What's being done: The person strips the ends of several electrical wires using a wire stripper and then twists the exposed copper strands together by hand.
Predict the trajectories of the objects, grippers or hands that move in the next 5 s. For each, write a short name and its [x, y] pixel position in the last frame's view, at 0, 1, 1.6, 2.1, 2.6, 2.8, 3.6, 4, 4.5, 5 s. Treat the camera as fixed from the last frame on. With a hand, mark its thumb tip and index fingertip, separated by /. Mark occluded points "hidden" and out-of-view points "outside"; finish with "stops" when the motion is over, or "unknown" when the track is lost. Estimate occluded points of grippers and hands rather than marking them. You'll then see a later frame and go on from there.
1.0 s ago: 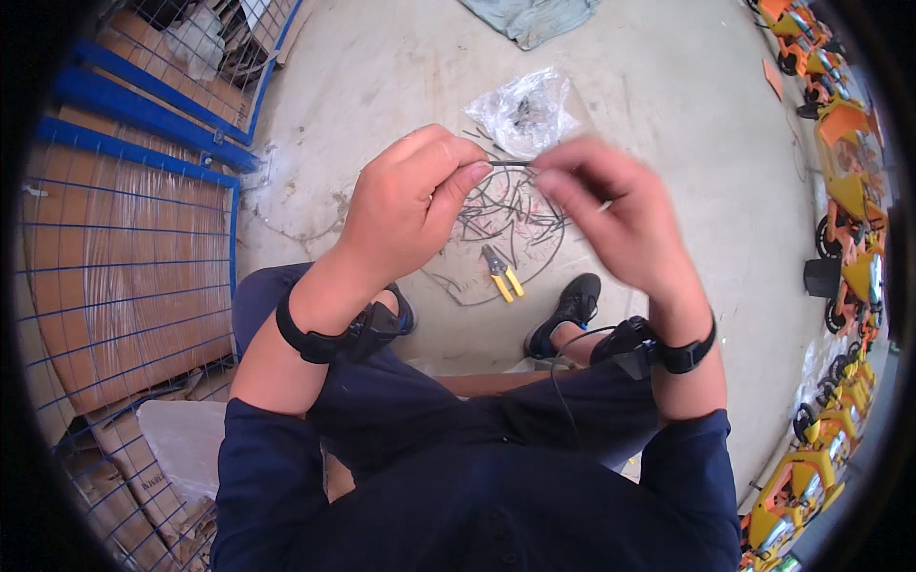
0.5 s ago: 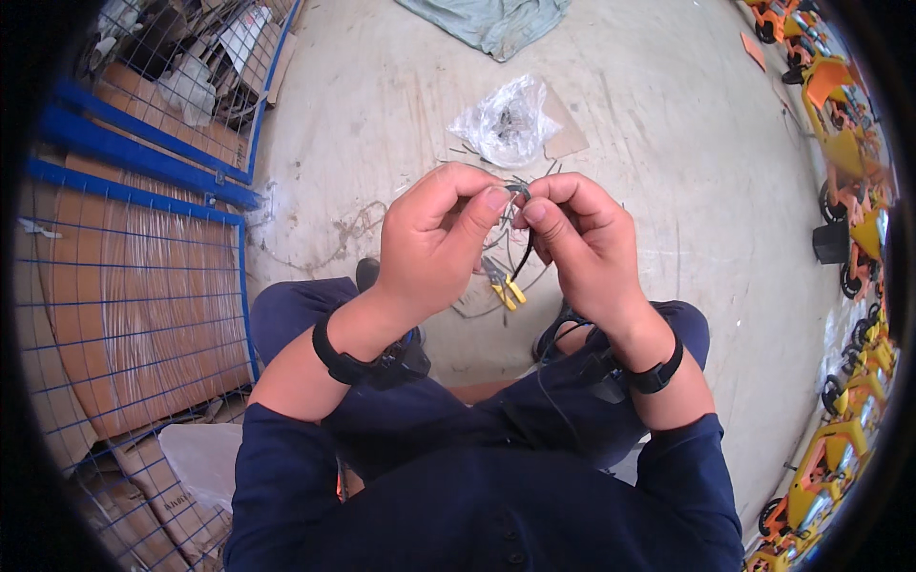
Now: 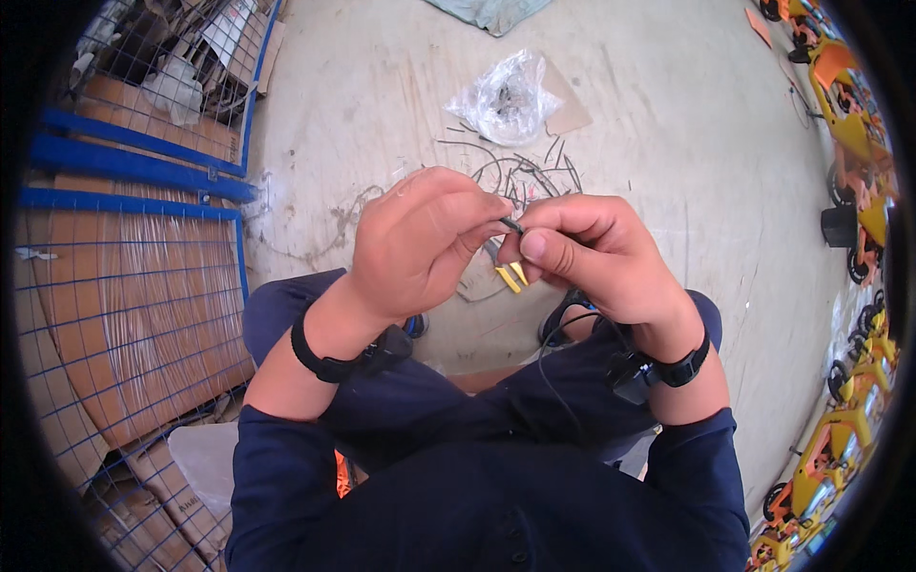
black sheathed cable: [512, 225] [512, 257] [455, 339] [385, 241] hidden hidden hidden hidden [432, 219] [427, 187]
thin pink inner wire: hidden hidden [511, 342] [452, 246] [487, 276] [502, 290] [567, 347] hidden hidden hidden
left hand: [496, 215]/[498, 202] [492, 267]/[494, 260] [431, 347]/[439, 331] [378, 241]/[379, 261] [475, 257]/[488, 238] [457, 336]/[464, 331] [321, 289]/[316, 297] [351, 207]/[352, 218] [457, 211]/[486, 221] [473, 251]/[470, 281]
right hand: [528, 245]/[509, 256] [522, 272]/[531, 268] [570, 350]/[561, 338] [575, 270]/[566, 268] [502, 278]/[508, 280] [535, 337]/[537, 336] [702, 371]/[703, 372] [670, 182]/[671, 163] [478, 250]/[478, 182] [498, 253]/[480, 241]

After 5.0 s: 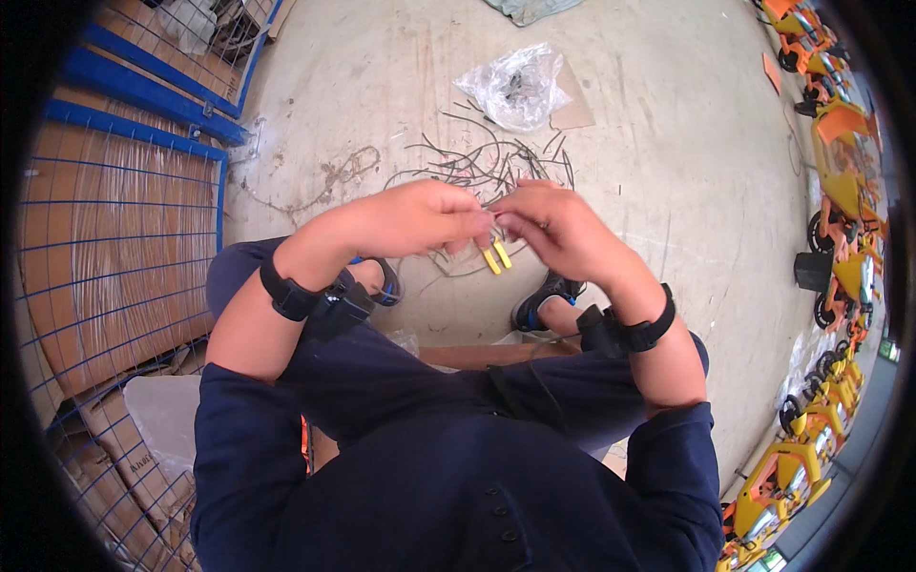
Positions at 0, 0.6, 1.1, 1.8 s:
black sheathed cable: [444, 147] [439, 124] [425, 141] [435, 125]
left hand: [486, 215]/[474, 246] [364, 133]/[359, 136] [392, 162]/[385, 172] [391, 148]/[387, 159]
right hand: [508, 222]/[492, 207] [607, 153]/[610, 157] [489, 256]/[503, 241] [486, 254]/[494, 251]

